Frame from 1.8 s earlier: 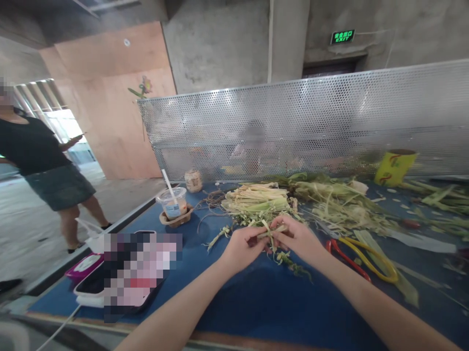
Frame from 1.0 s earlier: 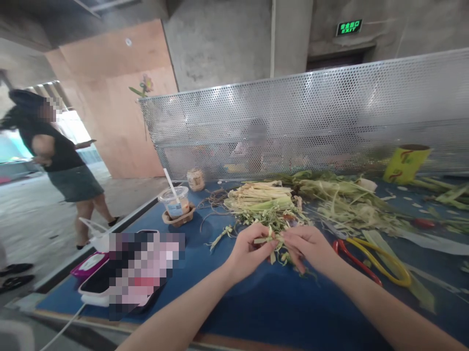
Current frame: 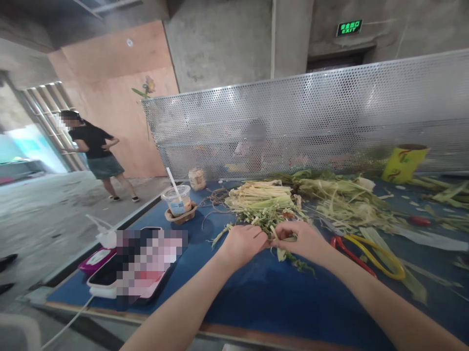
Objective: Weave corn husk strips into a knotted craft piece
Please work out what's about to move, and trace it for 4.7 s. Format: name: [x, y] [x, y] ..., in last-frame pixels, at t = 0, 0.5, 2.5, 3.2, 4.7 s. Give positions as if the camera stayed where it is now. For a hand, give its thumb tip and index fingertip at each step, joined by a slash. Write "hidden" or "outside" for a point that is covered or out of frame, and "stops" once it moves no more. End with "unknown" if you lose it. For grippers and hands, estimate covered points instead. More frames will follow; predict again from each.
long tapered pale corn husk: hidden hidden hidden [334, 222] [276, 267]
left hand: [269, 241]/[261, 242] [265, 238]/[266, 239] [252, 235]/[246, 241] [269, 236]/[264, 232] [281, 242]/[268, 223]

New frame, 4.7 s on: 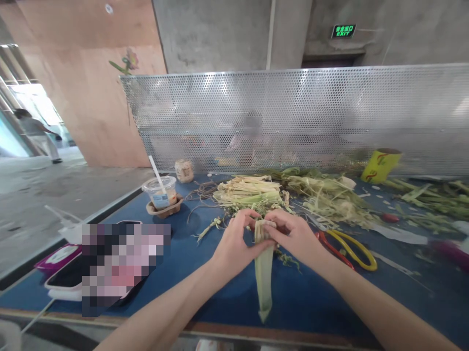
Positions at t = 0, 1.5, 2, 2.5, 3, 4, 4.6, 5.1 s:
long tapered pale corn husk: [264, 263] [274, 275] [274, 272] [275, 257] [276, 248] [264, 247] [265, 237] [268, 227]
left hand: [269, 239]/[257, 218] [262, 236]/[266, 240] [263, 232]/[266, 233] [263, 232]/[261, 228] [269, 237]/[261, 215] [268, 231]/[260, 226] [263, 228]/[256, 232] [264, 233]/[261, 226]
right hand: [265, 226]/[267, 230] [271, 231]/[272, 240] [270, 226]/[272, 234] [271, 219]/[271, 226] [276, 213]/[275, 218] [269, 218]/[272, 220] [273, 213]/[274, 217] [278, 207]/[279, 210]

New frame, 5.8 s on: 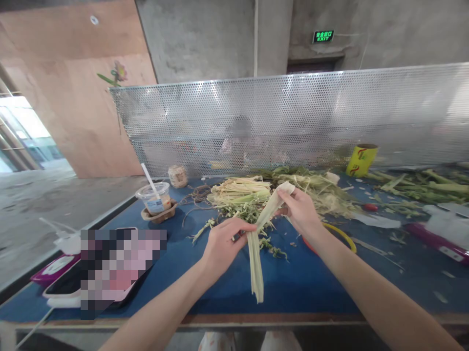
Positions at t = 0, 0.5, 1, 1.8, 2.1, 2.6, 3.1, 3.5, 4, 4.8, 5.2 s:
long tapered pale corn husk: [254, 249] [255, 239] [260, 239] [255, 243] [257, 249] [263, 252] [270, 260] [272, 255] [270, 259] [279, 265] [263, 270]
short pale corn husk strip: [274, 203] [296, 226] [316, 228] [317, 223] stops
left hand: [247, 232]/[256, 231] [263, 254]/[264, 252] [269, 256]/[270, 240] [255, 216]/[253, 222] [253, 217]/[244, 225] [254, 223]/[252, 226] [254, 222]/[250, 233] [254, 225]/[247, 233] [258, 233]/[248, 238] [251, 229]/[246, 235] [255, 235]/[247, 238]
right hand: [278, 190]/[278, 191] [279, 206]/[281, 207] [297, 202]/[296, 198] [256, 220]/[257, 228] [258, 226]/[261, 234] [259, 220]/[248, 213] [254, 223]/[247, 225] [253, 229]/[249, 225] [256, 228]/[252, 230] [257, 229]/[250, 228] [252, 236]/[251, 233]

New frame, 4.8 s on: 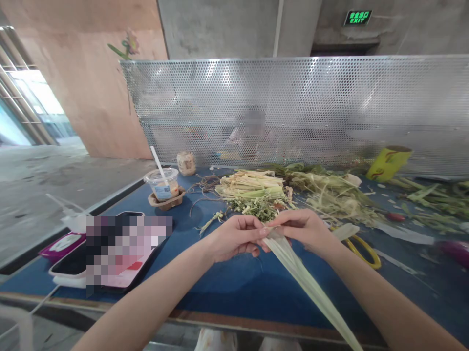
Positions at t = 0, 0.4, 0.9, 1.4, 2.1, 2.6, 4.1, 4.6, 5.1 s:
long tapered pale corn husk: [302, 276] [281, 278] [288, 273] [295, 280] [282, 268] [279, 258] [277, 258] [273, 253] [277, 254]
left hand: [270, 231]/[262, 236] [273, 237]/[263, 240] [271, 231]/[263, 236] [269, 234]/[266, 238] [267, 232]/[262, 231] [264, 228]/[261, 227] [267, 228]/[262, 223] [264, 223]/[266, 218] [266, 223]/[267, 219]
right hand: [275, 231]/[267, 228] [270, 238]/[268, 234] [274, 230]/[266, 229] [277, 233]/[272, 236] [271, 228]/[265, 228] [269, 226]/[266, 224] stops

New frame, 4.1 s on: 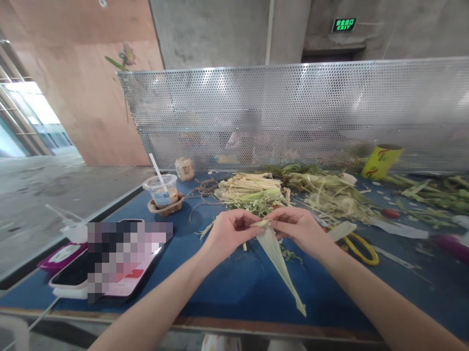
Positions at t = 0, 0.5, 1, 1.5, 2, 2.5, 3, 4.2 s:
long tapered pale corn husk: [277, 258] [272, 254] [276, 255] [273, 254] [276, 250] [277, 250] [281, 247] [274, 257]
left hand: [265, 229]/[261, 225] [263, 224]/[264, 220] [264, 225]/[265, 221] [262, 228]/[262, 221] [261, 226]/[266, 221] [265, 229]/[269, 228] [266, 229]/[267, 230] [272, 238]/[263, 244]
right hand: [270, 223]/[267, 221] [269, 226]/[270, 225] [269, 224]/[271, 222] [271, 223]/[268, 220] [271, 224]/[269, 221] [271, 226]/[272, 224] [271, 227]/[273, 227] [271, 234]/[273, 231]

